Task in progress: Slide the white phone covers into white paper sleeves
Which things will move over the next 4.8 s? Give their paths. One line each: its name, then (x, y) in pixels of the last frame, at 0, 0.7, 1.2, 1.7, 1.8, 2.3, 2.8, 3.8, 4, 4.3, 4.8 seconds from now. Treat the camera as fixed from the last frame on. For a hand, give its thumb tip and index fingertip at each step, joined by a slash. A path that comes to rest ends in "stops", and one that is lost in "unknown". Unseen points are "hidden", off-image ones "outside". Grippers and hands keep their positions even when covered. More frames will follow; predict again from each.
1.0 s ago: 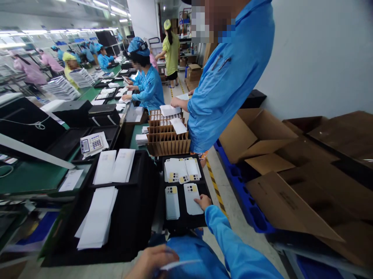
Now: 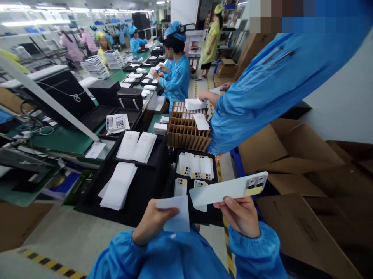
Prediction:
white paper sleeve: (176, 213) (172, 209) (174, 207) (179, 208) (180, 207) (174, 208) (162, 230) (157, 236) (158, 238) (158, 237) (165, 230)
white phone cover: (229, 189) (216, 182) (205, 185) (201, 189) (194, 192) (178, 198) (166, 209) (158, 222) (159, 225) (159, 230) (165, 228)
left hand: (180, 210)/(179, 212) (179, 210)/(178, 214) (178, 212)/(176, 215) (178, 210)/(178, 217) (178, 210)/(178, 220) (176, 204)/(175, 214) (158, 223)/(186, 220) (151, 226)/(171, 184) (154, 227)/(172, 189) (155, 224)/(170, 198) (162, 195)/(162, 199)
right hand: (226, 198)/(224, 197) (215, 190)/(212, 180) (205, 192)/(201, 183) (202, 195)/(199, 190) (197, 195)/(191, 191) (182, 200)/(175, 195) (179, 191)/(175, 169) (175, 201)/(170, 198) (177, 207)/(174, 209) (178, 206)/(181, 210) (174, 205)/(174, 189)

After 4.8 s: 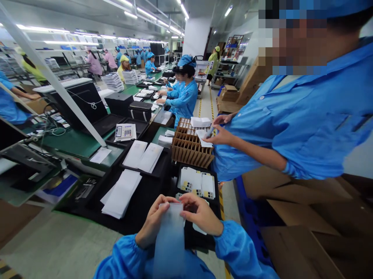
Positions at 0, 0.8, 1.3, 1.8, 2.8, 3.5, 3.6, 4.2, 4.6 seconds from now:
white paper sleeve: (170, 240) (150, 158) stops
white paper sleeve: (122, 193) (127, 191) (140, 189) (194, 275) hidden (168, 212) (167, 212) (179, 207) (173, 216)
white phone cover: (199, 229) (199, 229) (201, 212) (214, 208) (219, 217) (197, 189) (197, 190) (194, 190) (178, 200)
left hand: (169, 204)/(169, 208) (123, 194)/(119, 191) (132, 201)/(132, 202) (199, 278)/outside unknown
right hand: (180, 216)/(180, 200) (165, 162)/(166, 166) (206, 210)/(209, 212) (216, 200)/(214, 205) (217, 215)/(209, 209) (207, 194)/(204, 196) (207, 194)/(204, 192) (206, 188)/(200, 189) (189, 190)/(185, 171)

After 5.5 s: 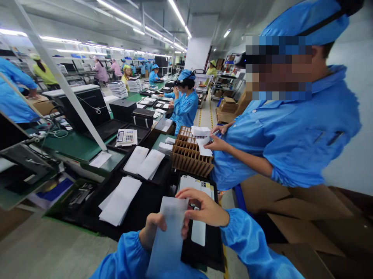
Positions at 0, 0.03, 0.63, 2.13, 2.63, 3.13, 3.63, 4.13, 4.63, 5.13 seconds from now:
white paper sleeve: (168, 236) (167, 236) (152, 170) (155, 166) stops
white paper sleeve: (121, 200) (121, 200) (121, 200) (126, 195) (168, 212) outside outside (179, 222) (174, 223) (185, 227)
white phone cover: (199, 231) (199, 231) (199, 231) (199, 231) (199, 231) (199, 222) (201, 224) (216, 218) (213, 215) (207, 219)
left hand: (163, 228)/(187, 219) (163, 228)/(186, 219) (127, 193)/(128, 188) (126, 206)/(123, 198) (162, 232)/(164, 221) (178, 269)/(183, 275) outside (181, 225)/(176, 230) (181, 227)/(179, 230) (184, 229)/(183, 240)
right hand: (184, 214)/(177, 202) (183, 214)/(177, 200) (155, 174)/(159, 174) (151, 170)/(152, 161) (166, 213)/(160, 212) (198, 219)/(205, 220) (203, 222)/(206, 222) (219, 225)/(216, 221) (210, 218)/(207, 221) (210, 222)/(205, 217)

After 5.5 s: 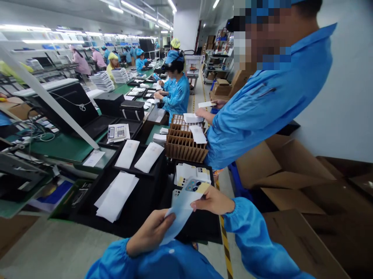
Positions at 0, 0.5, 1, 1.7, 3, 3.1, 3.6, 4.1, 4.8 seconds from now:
white paper sleeve: (178, 215) (168, 225) (167, 227) (164, 217) (149, 157) stops
white phone cover: (185, 201) (174, 201) (174, 204) (166, 213) hidden hidden hidden hidden hidden
white paper sleeve: (118, 196) (118, 196) (118, 196) (118, 196) (133, 199) (144, 206) (147, 212) (138, 212) (160, 212)
white phone cover: (176, 196) (176, 196) (176, 196) (176, 196) (176, 196) (176, 196) (178, 205) (181, 205) (215, 188)
left hand: (176, 213)/(176, 229) (167, 226)/(193, 226) (163, 223)/(188, 206) (161, 194)/(169, 195) (126, 213)/(129, 214) (136, 221)/(139, 223) (146, 217)/(140, 197) (132, 218)/(141, 216) (153, 210)/(158, 206)
right hand: (192, 206)/(186, 204) (189, 195)/(184, 162) (188, 181)/(187, 174) (171, 205)/(169, 196) (193, 188)/(195, 189) (188, 194)/(190, 196) (182, 203)/(184, 203) (183, 200)/(183, 203) (211, 198)/(208, 195)

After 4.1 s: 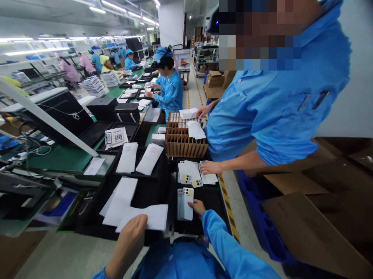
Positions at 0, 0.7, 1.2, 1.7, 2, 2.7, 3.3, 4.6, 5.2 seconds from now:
white paper sleeve: (145, 218) (166, 217) (167, 216) (181, 243) (172, 220) (174, 225) (171, 238) (163, 248) (166, 243)
white phone cover: (188, 204) (219, 188) (176, 189) (173, 199) (205, 176) (192, 181) (174, 204) (162, 233) (165, 229)
left hand: (139, 224)/(148, 221) (158, 215)/(163, 211) (166, 217)/(167, 205) (175, 230)/(177, 223) (172, 219)/(174, 219) (175, 225)/(176, 228) (167, 212)/(171, 224) (160, 238)/(182, 209) (160, 236)/(184, 213)
right hand: (188, 198)/(189, 201) (216, 197)/(212, 194) (178, 197)/(173, 182) (184, 203)/(177, 195) (210, 183)/(200, 168) (202, 188)/(194, 183) (188, 204)/(179, 201) (176, 197)/(173, 194) (176, 191)/(177, 189)

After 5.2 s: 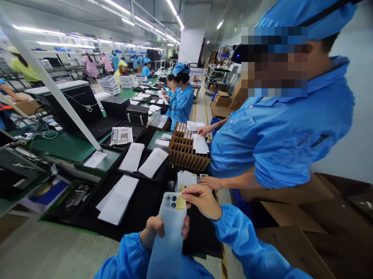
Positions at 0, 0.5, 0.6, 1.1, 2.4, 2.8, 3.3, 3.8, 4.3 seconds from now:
white paper sleeve: (167, 243) (170, 245) (169, 246) (169, 248) (177, 225) (175, 230) (181, 232) (178, 225) (177, 238)
white phone cover: (170, 229) (172, 229) (171, 230) (172, 231) (178, 213) (176, 216) (181, 221) (177, 218) (176, 225)
left hand: (161, 236)/(187, 218) (163, 238)/(192, 219) (164, 239)/(192, 222) (166, 240)/(193, 223) (166, 207)/(172, 205) (166, 211)/(174, 209) (169, 217)/(176, 222) (171, 213)/(161, 187) (171, 214)/(165, 195)
right hand: (181, 196)/(181, 194) (181, 195)/(182, 192) (183, 195)/(183, 193) (183, 198)/(183, 196) (189, 195)/(188, 193) (187, 195)/(186, 194) (187, 195)/(186, 194) (185, 198)/(183, 198) (189, 215)/(185, 207)

